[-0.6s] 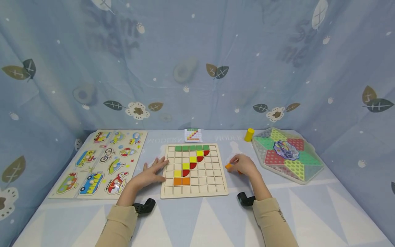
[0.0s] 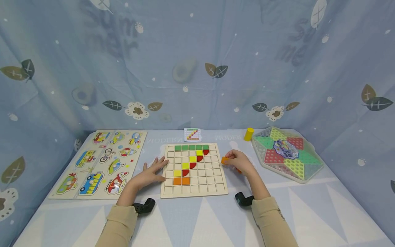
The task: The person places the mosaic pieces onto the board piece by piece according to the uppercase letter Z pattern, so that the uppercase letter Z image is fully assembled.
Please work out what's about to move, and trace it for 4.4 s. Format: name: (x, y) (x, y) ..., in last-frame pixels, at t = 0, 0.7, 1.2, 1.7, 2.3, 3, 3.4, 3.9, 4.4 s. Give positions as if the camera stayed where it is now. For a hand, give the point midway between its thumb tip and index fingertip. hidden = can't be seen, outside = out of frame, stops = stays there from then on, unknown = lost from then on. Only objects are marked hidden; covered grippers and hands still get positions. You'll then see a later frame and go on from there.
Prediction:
orange square mosaic tile: (225, 161) (195, 174) (194, 180) stops
orange square mosaic tile: (240, 169) (240, 169) (240, 169) (240, 169) (240, 169) (240, 169) (241, 170) (235, 165) (216, 169)
right hand: (223, 161) (194, 172) (193, 178) (193, 178) (216, 168) (238, 170) (239, 172) (231, 166) (213, 169)

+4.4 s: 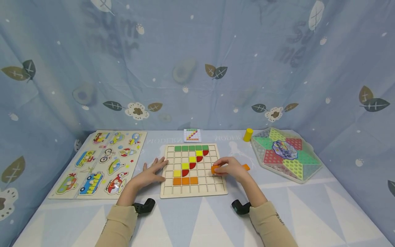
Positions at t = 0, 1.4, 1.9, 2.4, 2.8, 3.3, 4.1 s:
orange square mosaic tile: (215, 169) (202, 180) stops
orange square mosaic tile: (246, 167) (246, 167) (246, 167) (245, 167) (244, 166) (242, 165) (212, 177)
right hand: (212, 169) (202, 174) (217, 167) (235, 163) (239, 168) (237, 167) (210, 174)

